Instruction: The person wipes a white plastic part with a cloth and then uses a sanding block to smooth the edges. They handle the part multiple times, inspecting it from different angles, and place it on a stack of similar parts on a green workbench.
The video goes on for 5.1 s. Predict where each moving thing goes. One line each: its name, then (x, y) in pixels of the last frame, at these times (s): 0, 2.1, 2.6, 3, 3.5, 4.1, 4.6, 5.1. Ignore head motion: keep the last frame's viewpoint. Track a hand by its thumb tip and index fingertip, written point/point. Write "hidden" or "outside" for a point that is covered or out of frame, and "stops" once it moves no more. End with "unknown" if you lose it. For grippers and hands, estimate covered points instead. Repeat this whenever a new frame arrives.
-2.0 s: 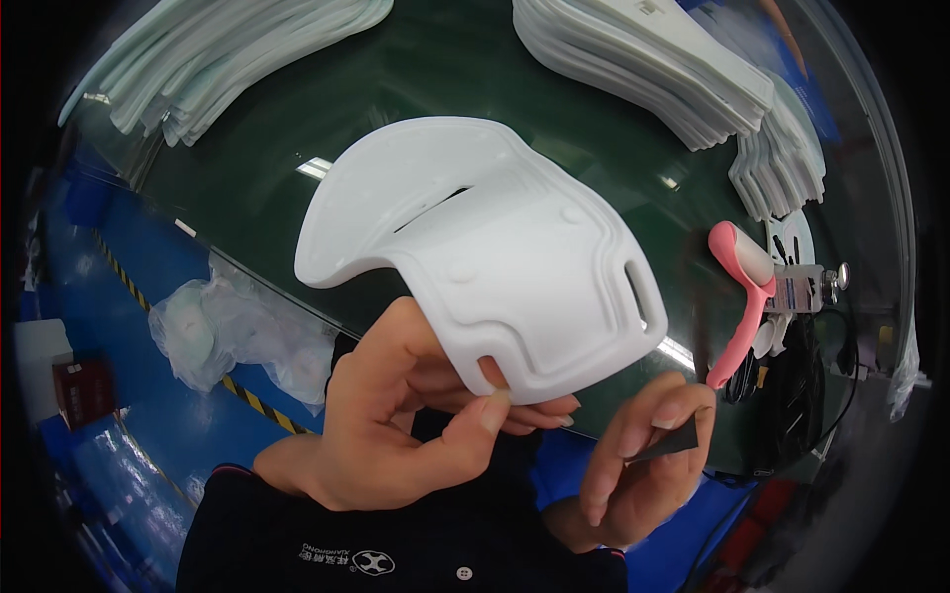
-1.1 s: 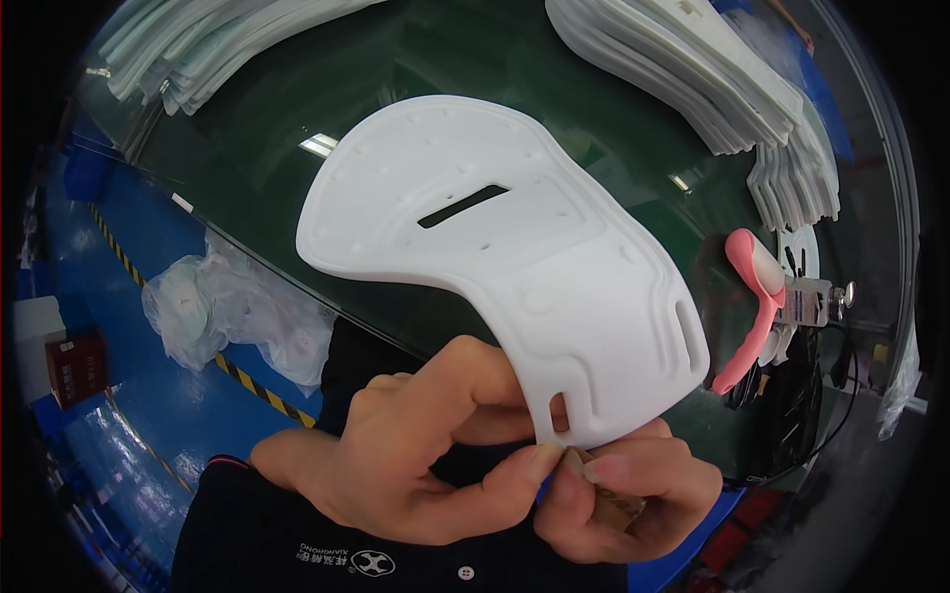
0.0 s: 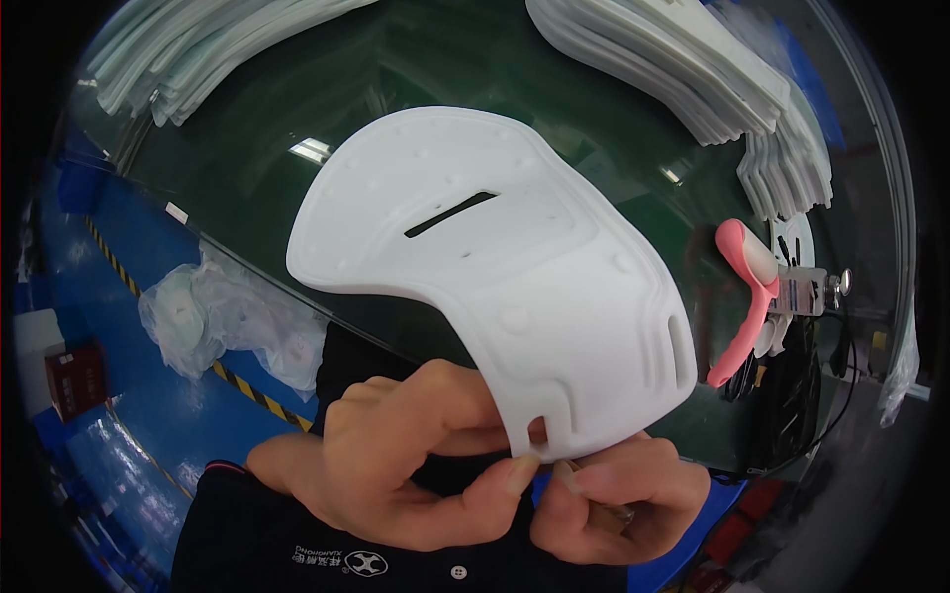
white curved plastic part: (512, 270) (537, 276) stops
small brown sandpaper piece: (609, 507) (628, 513) (654, 508) (651, 506) (630, 502) (657, 500) (638, 496) (639, 498)
left hand: (524, 468)/(528, 399) (545, 465)/(548, 400) (547, 464)/(550, 395) (544, 466)/(545, 399) (545, 460)/(554, 393) (540, 470)/(555, 403) (522, 450)/(545, 406) (523, 457)/(550, 412)
right hand: (530, 482)/(583, 468) (561, 475)/(623, 469) (561, 485)/(627, 466) (564, 484)/(627, 467) (565, 474)/(609, 463) (586, 485)/(656, 457) (585, 456)/(622, 455) (587, 467)/(645, 455)

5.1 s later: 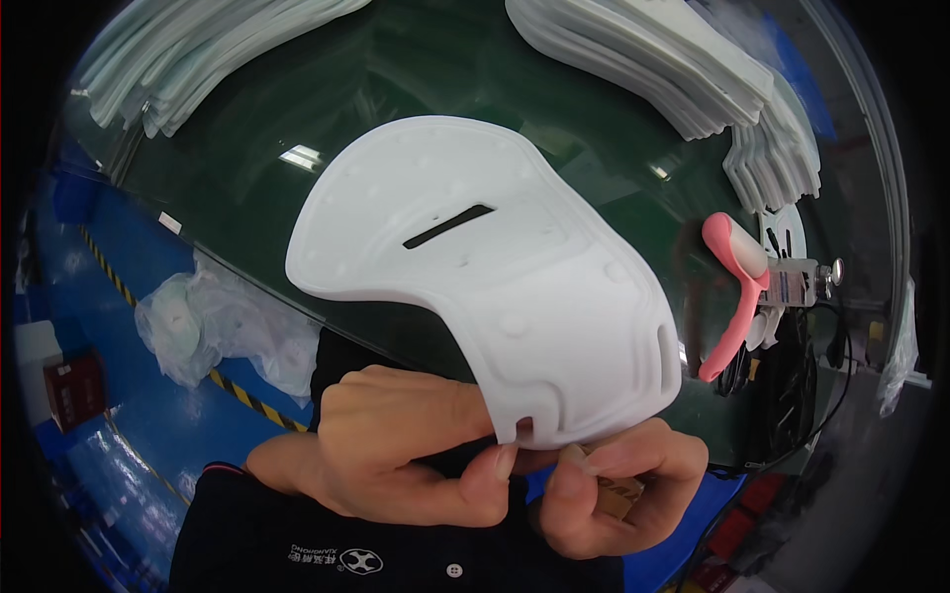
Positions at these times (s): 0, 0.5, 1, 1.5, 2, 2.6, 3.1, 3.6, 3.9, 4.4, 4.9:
white curved plastic part: (505, 274) (516, 283) (511, 286) (515, 288) (508, 287) (506, 274) (527, 275) (535, 268) stops
small brown sandpaper piece: (619, 492) (646, 499) (676, 472) (738, 470) (717, 497) (698, 481) (642, 513) (593, 506) (605, 503) (613, 496) (630, 487)
left hand: (502, 453)/(525, 407) (507, 455)/(531, 424) (496, 455)/(525, 416) (475, 469)/(491, 430) (475, 473)/(496, 427) (499, 469)/(492, 361) (513, 467)/(537, 402) (509, 453)/(534, 398) (511, 448)/(536, 397) (515, 442)/(537, 396) (526, 441)/(547, 395)
right hand: (565, 462)/(623, 449) (575, 463)/(630, 449) (594, 465)/(658, 434) (709, 443)/(738, 423) (689, 496)/(728, 461) (636, 470)/(691, 449) (584, 495)/(648, 463) (550, 468)/(597, 463) (552, 452)/(614, 442) (557, 444)/(620, 434) (557, 444)/(614, 432)

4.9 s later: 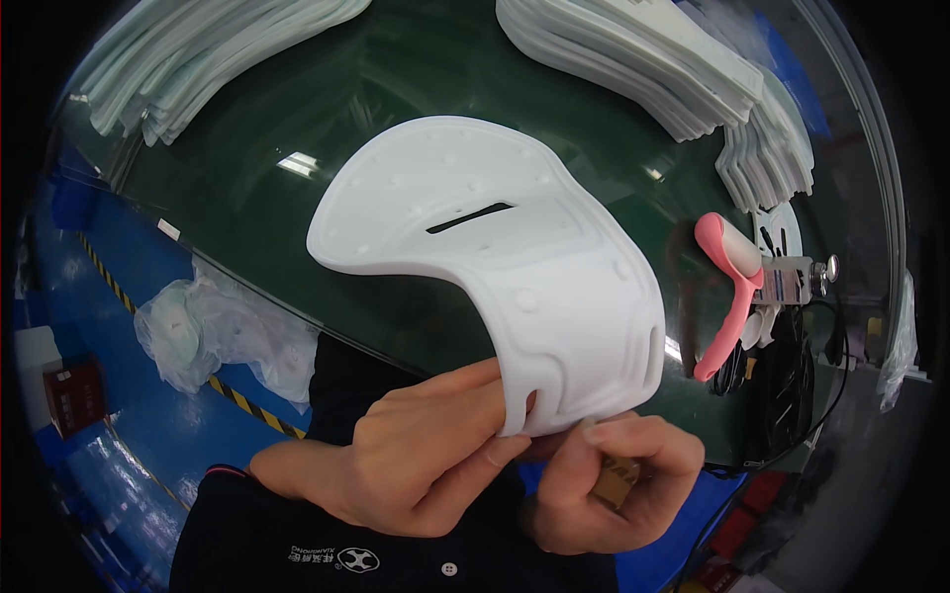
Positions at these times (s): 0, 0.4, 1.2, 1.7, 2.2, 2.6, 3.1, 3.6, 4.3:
white curved plastic part: (522, 267) (523, 269) (521, 267) (522, 266) (506, 273) (509, 274) (508, 278) stops
small brown sandpaper piece: (615, 479) (611, 474) (623, 467) (617, 463) (660, 489) (609, 497) (640, 476) (638, 478) (720, 480)
left hand: (513, 436)/(530, 390) (515, 435)/(533, 386) (516, 431)/(531, 387) (507, 419)/(530, 373) (491, 456)/(474, 367) (492, 452)/(494, 398) (490, 437)/(504, 400) (498, 438)/(514, 402) (481, 453)/(500, 405)
right hand: (542, 438)/(596, 426) (551, 435)/(598, 423) (551, 432)/(599, 421) (565, 417)/(610, 408) (581, 477)/(651, 445) (567, 461)/(641, 441) (567, 441)/(620, 426) (568, 442)/(621, 429) (689, 469)/(731, 442)

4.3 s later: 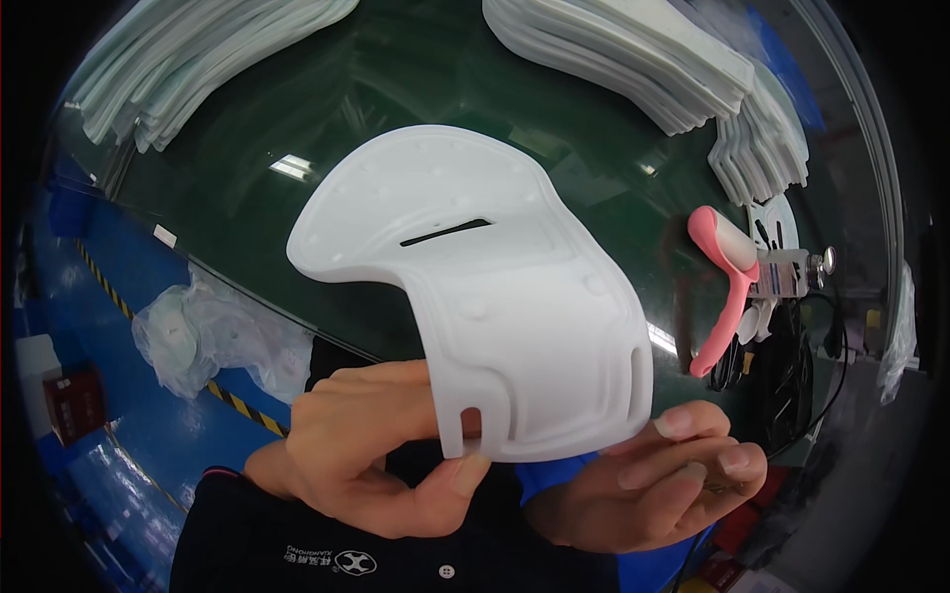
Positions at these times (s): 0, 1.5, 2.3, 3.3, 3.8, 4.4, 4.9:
small brown sandpaper piece: (718, 483) (585, 478) (605, 489) (608, 482) (598, 490) (606, 491) (660, 499)
left hand: (470, 455)/(488, 407) (500, 445)/(506, 381) (503, 447)/(501, 388) (508, 442)/(501, 383) (502, 447)/(504, 395) (492, 453)/(501, 400) (480, 464)/(494, 424)
right hand: (685, 472)/(730, 444) (525, 440)/(590, 437) (545, 440)/(605, 445) (544, 444)/(607, 440) (539, 446)/(592, 453) (532, 444)/(596, 443) (622, 493)/(672, 467)

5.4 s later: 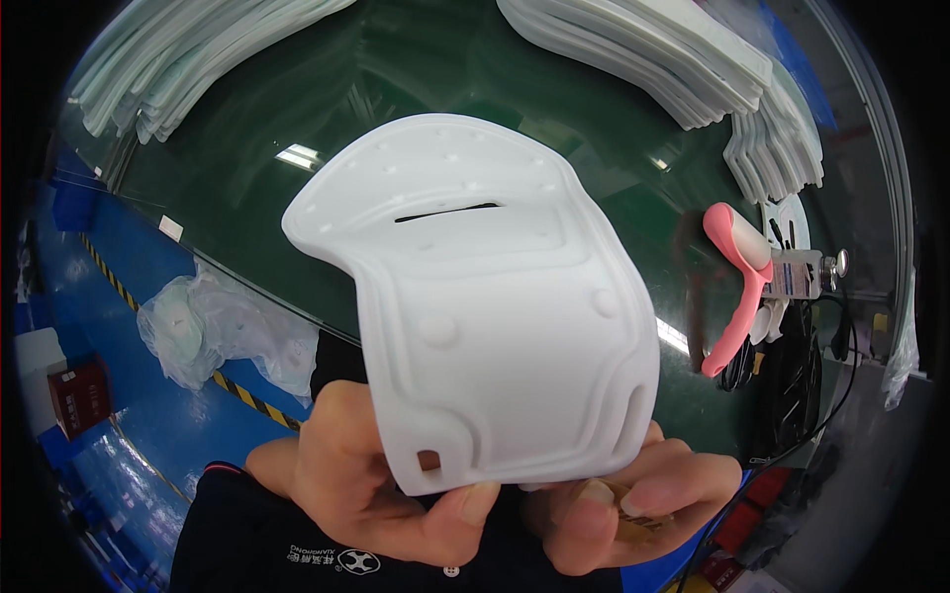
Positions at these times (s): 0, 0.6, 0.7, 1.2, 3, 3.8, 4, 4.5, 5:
small brown sandpaper piece: (641, 514) (628, 482) (667, 454) (635, 475) (599, 491) stops
left hand: (480, 472)/(493, 438) (470, 462)/(473, 426) (469, 458)/(472, 421) (484, 446)/(489, 396) (510, 455)/(507, 404) (511, 451)/(501, 398) (525, 454)/(501, 400) (525, 449)/(488, 396) (522, 451)/(494, 415)
right hand: (549, 489)/(642, 477) (573, 439)/(646, 433) (614, 418)/(679, 416) (544, 464)/(622, 428) (533, 458)/(598, 450) (534, 440)/(597, 440) (530, 452)/(591, 448) (529, 462)/(609, 446) (530, 453)/(613, 444)

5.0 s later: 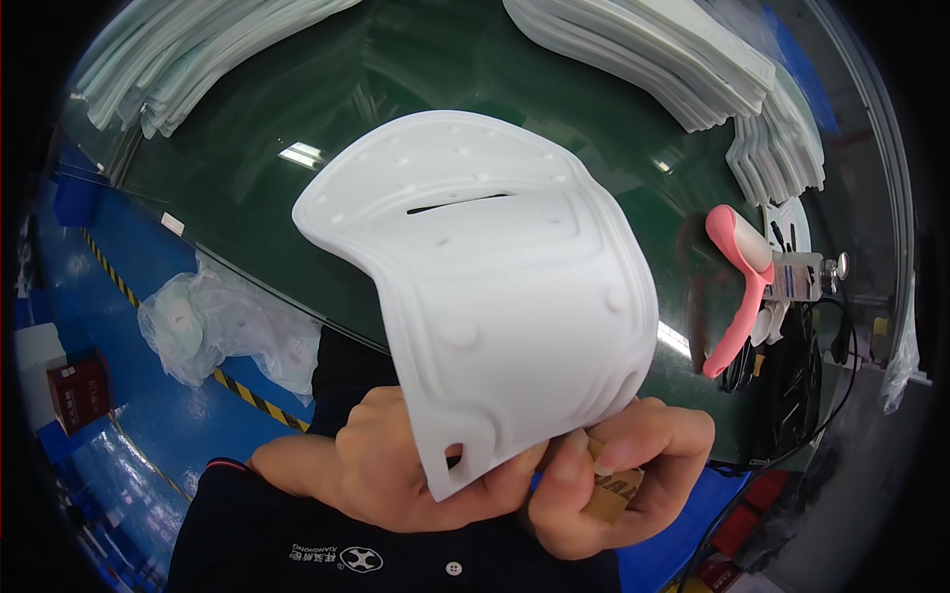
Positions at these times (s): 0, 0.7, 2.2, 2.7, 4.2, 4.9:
white curved plastic part: (496, 289) (546, 283) (545, 244) (556, 251) (533, 267) (541, 288)
small brown sandpaper piece: (612, 489) (682, 522) (611, 493) (616, 491) (667, 471) (640, 517)
left hand: (533, 449)/(508, 412) (501, 448)/(520, 393) (499, 438)/(523, 385) (506, 441)/(524, 393) (518, 445)/(506, 371) (544, 469)/(540, 412)
right hand: (544, 451)/(626, 441) (589, 484)/(674, 461) (528, 465)/(592, 451) (537, 457)/(607, 454) (600, 440)/(665, 432) (571, 494)/(650, 483)

